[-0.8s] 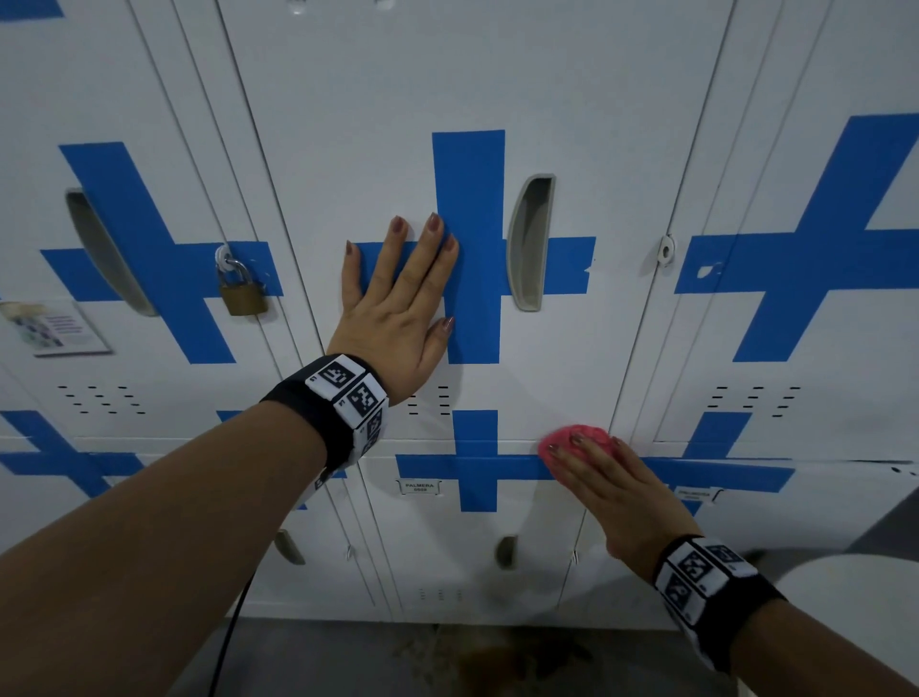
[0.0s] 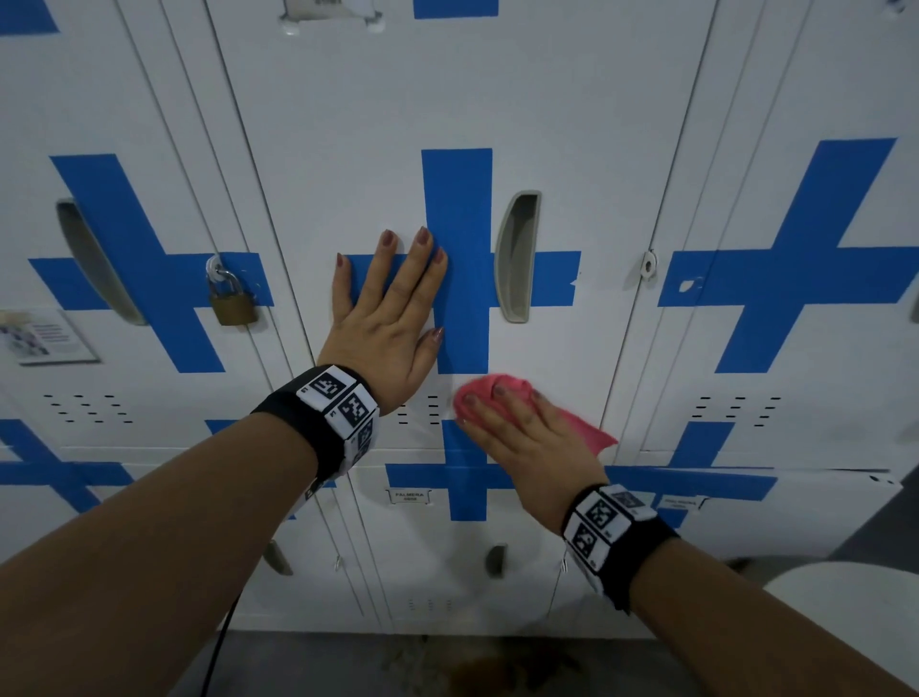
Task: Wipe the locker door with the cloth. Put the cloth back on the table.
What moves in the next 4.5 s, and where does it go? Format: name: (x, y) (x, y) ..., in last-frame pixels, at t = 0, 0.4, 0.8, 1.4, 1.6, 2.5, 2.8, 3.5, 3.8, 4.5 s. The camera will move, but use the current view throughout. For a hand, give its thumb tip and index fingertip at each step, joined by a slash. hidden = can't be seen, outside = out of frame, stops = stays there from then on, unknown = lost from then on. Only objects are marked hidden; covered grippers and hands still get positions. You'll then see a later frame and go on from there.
pink cloth: (520, 410) (569, 442) (573, 344) (552, 418) (565, 465) (604, 292) (590, 327) (564, 451) (528, 512) outside
left hand: (436, 325)/(433, 248) (437, 325)/(434, 248) (437, 326)/(433, 248) (437, 328)/(434, 250) (439, 331)/(435, 248) (438, 341)/(434, 249) (437, 348)/(438, 254) (468, 410)/(466, 321) (533, 443)/(508, 368) (891, 674)/outside
right hand: (522, 471)/(467, 410) (580, 530)/(543, 417) (509, 410)/(542, 285) (566, 504)/(510, 408) (551, 434)/(516, 384) (544, 352)/(531, 256) (555, 413)/(529, 302) (548, 391)/(512, 334) (543, 409)/(516, 381) outside

